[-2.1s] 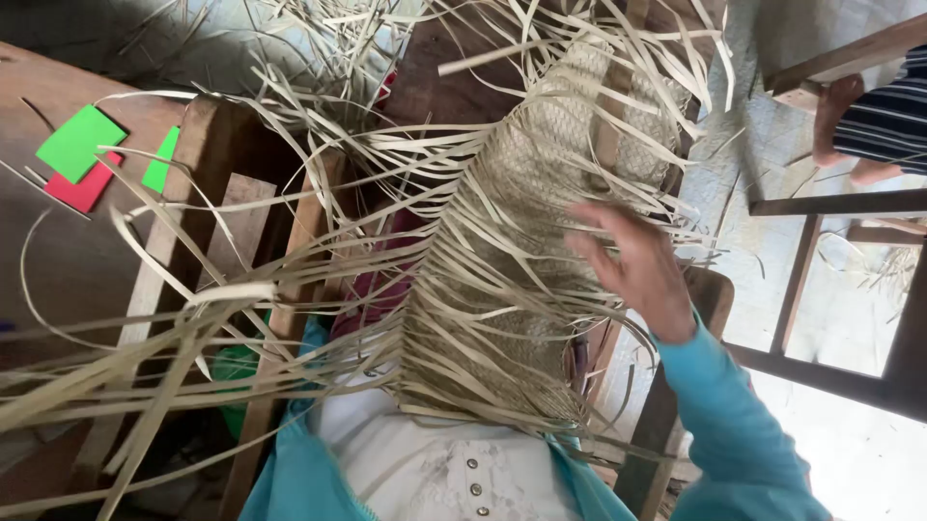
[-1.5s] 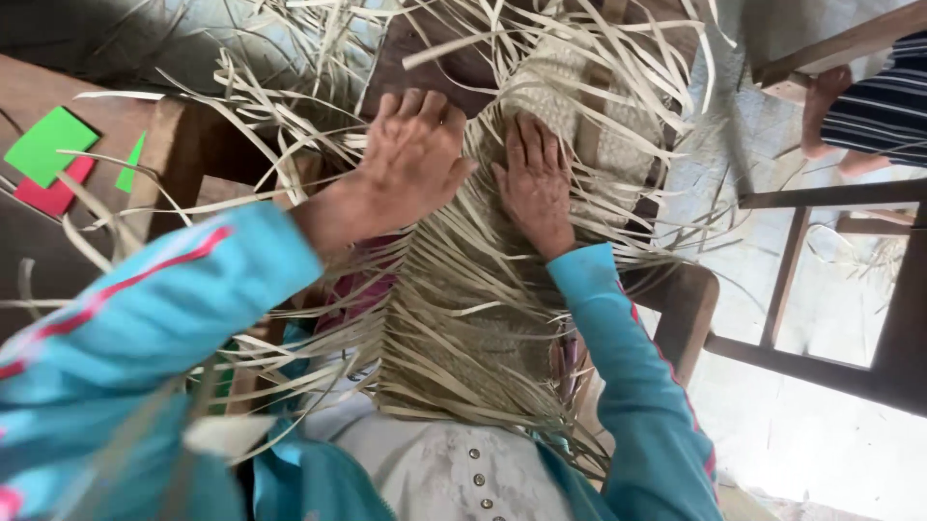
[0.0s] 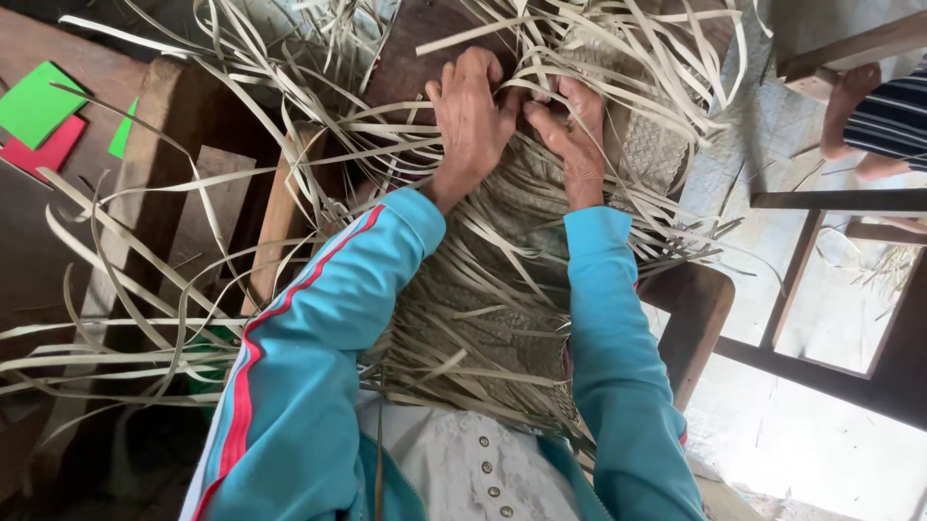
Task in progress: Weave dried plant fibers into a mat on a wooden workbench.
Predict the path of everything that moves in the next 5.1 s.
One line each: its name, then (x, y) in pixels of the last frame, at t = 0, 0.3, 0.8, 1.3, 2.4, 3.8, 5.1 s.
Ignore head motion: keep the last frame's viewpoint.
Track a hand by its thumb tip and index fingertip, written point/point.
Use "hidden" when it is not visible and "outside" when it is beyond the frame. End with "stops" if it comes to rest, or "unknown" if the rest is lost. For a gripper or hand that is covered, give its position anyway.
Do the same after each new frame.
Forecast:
partly woven straw mat with loose fiber ends: (507, 232) (513, 236) (509, 236) (505, 237) (504, 238) (518, 224) (510, 251)
left hand: (508, 90)/(498, 81) (515, 105)/(513, 83) (529, 115)/(532, 86) (483, 147)/(458, 144) (522, 113)/(481, 67) (505, 116)/(464, 138) (378, 372)/(387, 305)
right hand: (538, 113)/(557, 89) (539, 87)/(540, 93) (544, 92)/(552, 85) (582, 139)/(554, 100) (553, 78)/(552, 71) (612, 110)/(654, 72) (610, 112)/(651, 90)

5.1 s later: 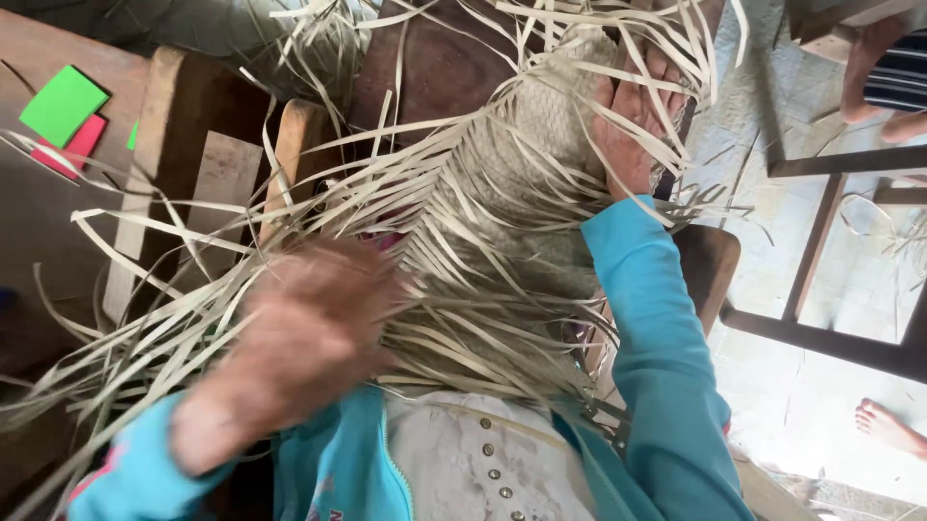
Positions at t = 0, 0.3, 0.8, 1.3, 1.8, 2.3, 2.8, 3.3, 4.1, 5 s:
partly woven straw mat with loose fiber ends: (510, 224) (520, 225) (514, 229) (500, 264) (500, 270) (496, 275) (497, 277) (491, 285) (495, 280) (487, 278)
left hand: (375, 330)/(379, 264) (434, 336)/(454, 319) (407, 332)/(420, 340) (494, 187)/(462, 138) (485, 152)/(472, 153) (460, 151)/(446, 163) (442, 167)/(442, 167) (435, 166)/(435, 165) (449, 171)/(448, 172) (445, 172)/(447, 167)
right hand: (602, 79)/(640, 51) (606, 76)/(642, 43) (600, 81)/(634, 50) (573, 136)/(594, 102) (536, 133)/(556, 89) (507, 134)/(521, 91) (503, 139)/(515, 96) (494, 141)/(518, 95) (500, 134)/(514, 99) (485, 156)/(481, 152)

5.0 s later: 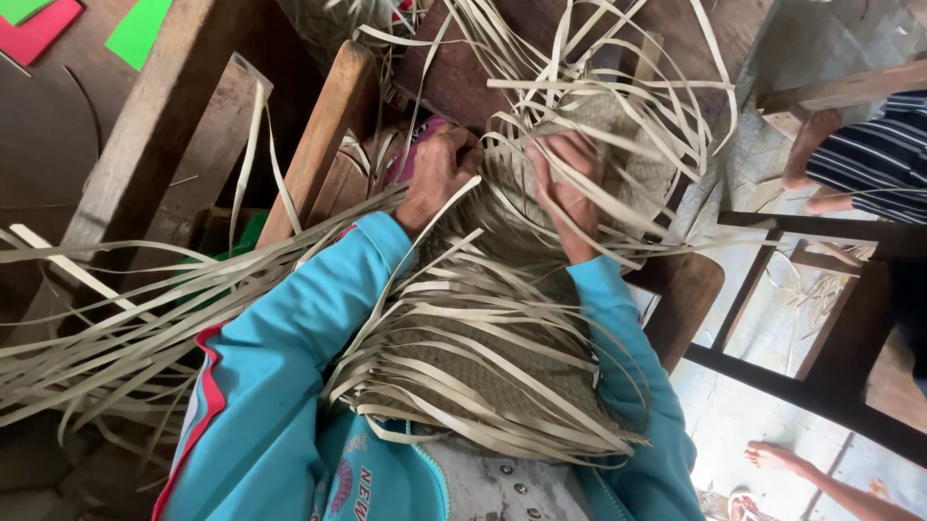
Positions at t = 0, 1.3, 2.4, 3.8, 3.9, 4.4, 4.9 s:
left hand: (477, 154)/(479, 150) (473, 154)/(475, 157) (479, 156)/(480, 156) (487, 162)/(492, 161) stops
right hand: (534, 147)/(530, 142) (473, 166)/(476, 167) (485, 173)/(484, 179) (493, 180)/(501, 181) (501, 186)/(510, 189) (502, 180)/(500, 187) (517, 155)/(515, 153)

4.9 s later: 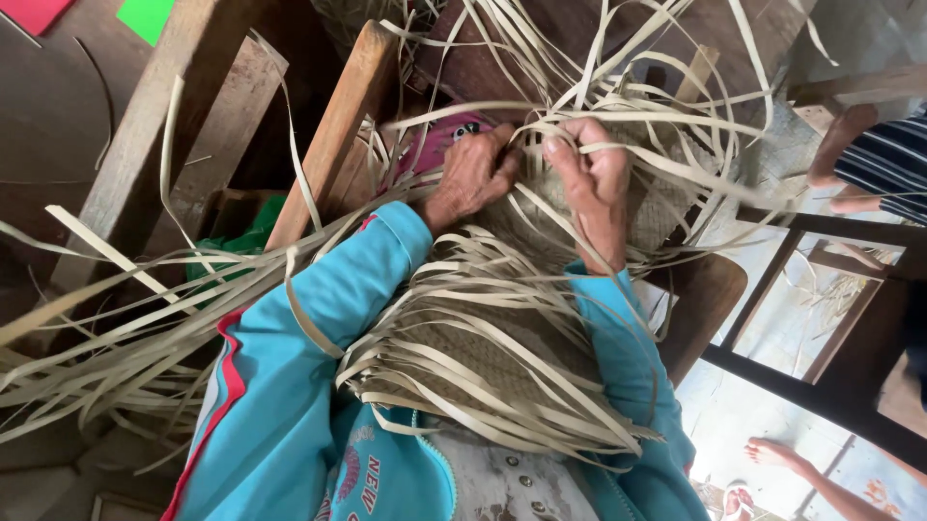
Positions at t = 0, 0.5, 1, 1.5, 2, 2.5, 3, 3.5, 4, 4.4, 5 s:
left hand: (516, 156)/(511, 153) (525, 148)/(521, 149) (529, 149)/(525, 148) (530, 159)/(531, 152) (529, 159)/(533, 150) (539, 156)/(534, 143) (540, 141)/(541, 137) (548, 154)/(550, 136) (543, 163)/(555, 138) (560, 141)/(560, 123) (557, 134)/(554, 118)
right hand: (545, 148)/(542, 145) (534, 158)/(536, 154) (547, 169)/(550, 174) (542, 175)/(550, 185) (540, 171)/(548, 162) (573, 138)/(576, 128) (562, 145)/(565, 134) (578, 160)/(593, 189) (585, 154)/(598, 142) (587, 132)/(596, 130) (605, 141)/(631, 113)

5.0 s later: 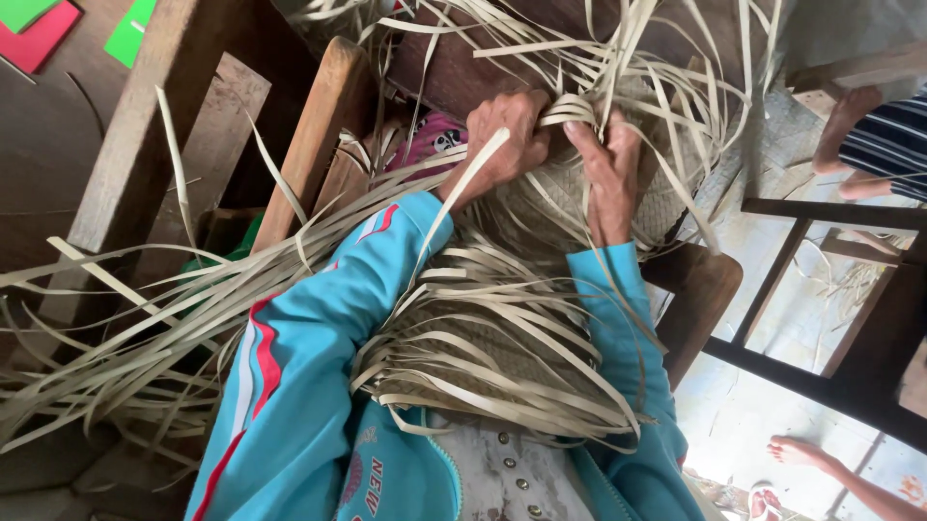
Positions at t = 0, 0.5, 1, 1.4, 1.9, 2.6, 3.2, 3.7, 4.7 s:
left hand: (537, 138)/(533, 122) (535, 119)/(534, 120) (544, 133)/(539, 123) (541, 123)/(538, 113) (550, 75)/(549, 76) (583, 90)/(529, 86) (579, 150)/(573, 139) (575, 138)/(578, 97) (485, 97)/(497, 64)
right hand: (584, 143)/(612, 112) (573, 162)/(592, 163) (552, 172)/(552, 133) (564, 184)/(559, 177) (574, 203)/(568, 159) (579, 128)/(568, 99) (577, 120)/(577, 112) (560, 132)/(580, 102) (583, 127)/(586, 107)

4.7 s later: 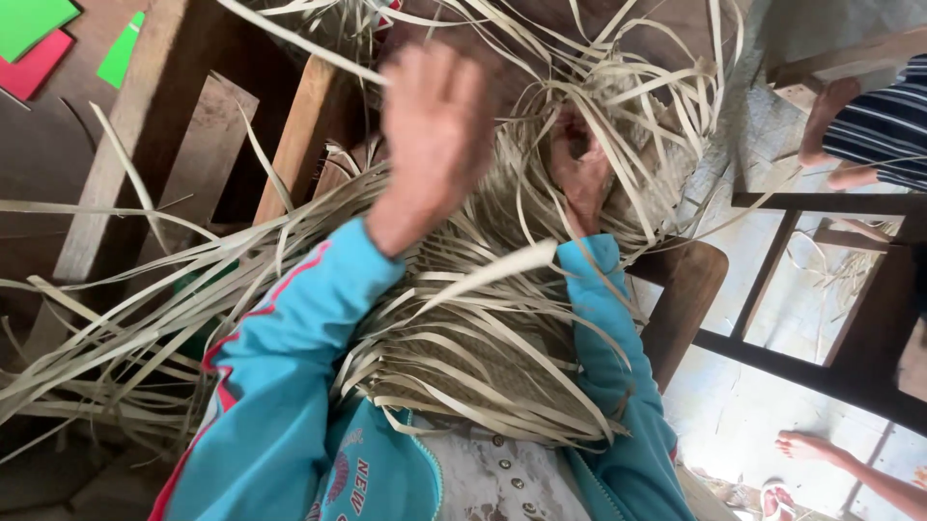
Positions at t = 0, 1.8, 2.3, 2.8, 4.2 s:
partly woven straw mat with loose fiber ends: (507, 263) (525, 254) (525, 248) (524, 245) (516, 237)
left hand: (460, 99)/(469, 65) (626, 36)/outside unknown
right hand: (562, 125)/(564, 106) (557, 150)/(553, 140) (556, 144)/(547, 138) (557, 139)/(549, 134) (555, 140)/(555, 114)

